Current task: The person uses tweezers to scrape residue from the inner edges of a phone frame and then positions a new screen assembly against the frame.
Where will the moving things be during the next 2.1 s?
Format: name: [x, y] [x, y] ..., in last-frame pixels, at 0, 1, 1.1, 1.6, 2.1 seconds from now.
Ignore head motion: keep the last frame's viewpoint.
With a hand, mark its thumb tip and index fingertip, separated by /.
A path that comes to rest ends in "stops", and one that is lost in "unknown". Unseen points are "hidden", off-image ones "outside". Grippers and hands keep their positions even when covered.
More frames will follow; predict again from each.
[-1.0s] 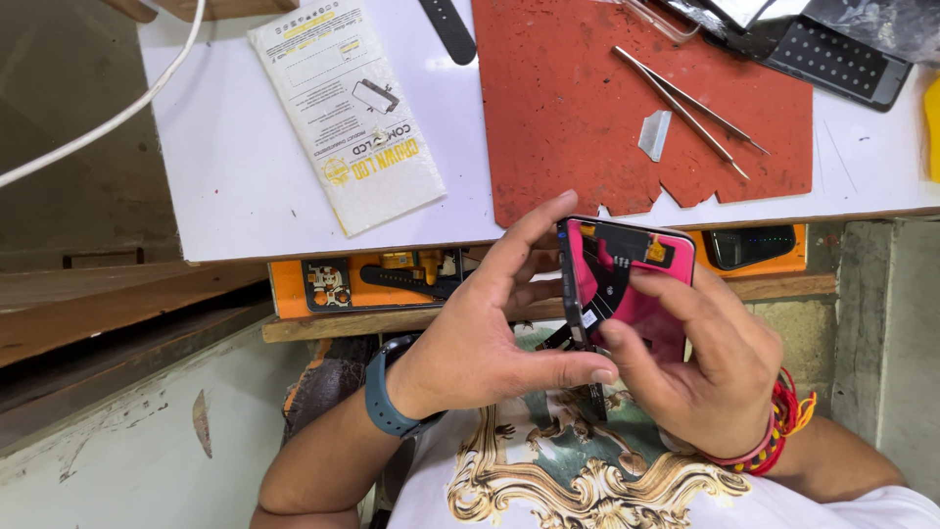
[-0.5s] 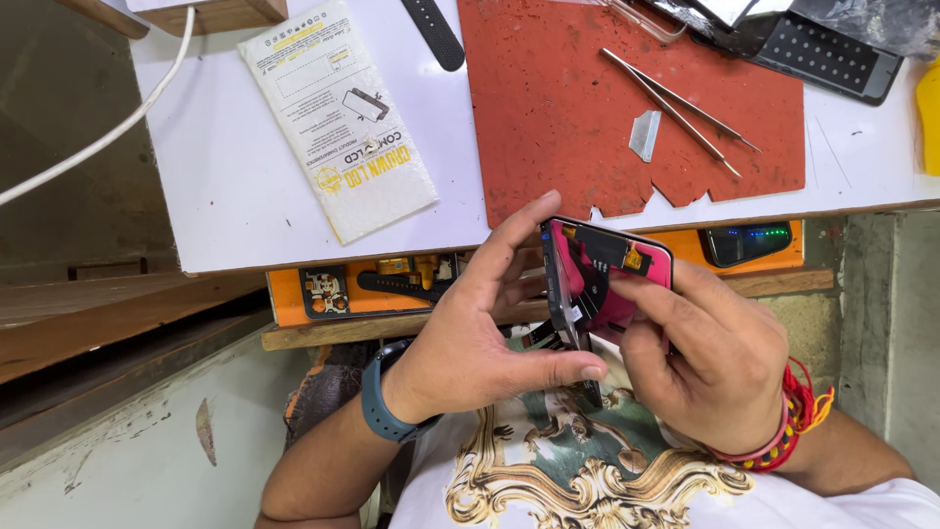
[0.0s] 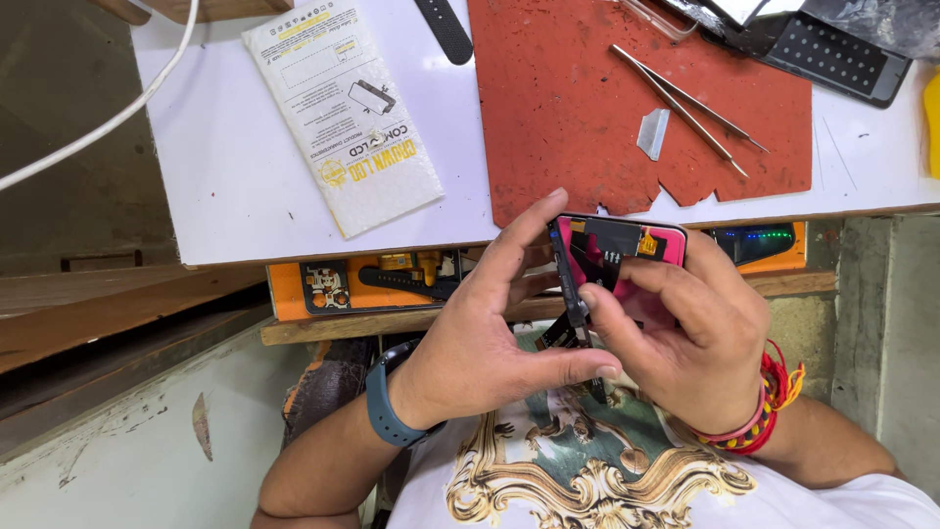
pink-backed phone screen assembly: [626, 270] [613, 300] [616, 300] [637, 301] [648, 313]
left hand: [606, 374]/[560, 197] [601, 377]/[560, 201] [602, 378]/[562, 203] [605, 387]/[564, 211] [597, 397]/[560, 215]
right hand: [590, 292]/[626, 265] [625, 360]/[593, 274] [633, 366]/[605, 281] [621, 369]/[633, 240] [631, 383]/[643, 247]

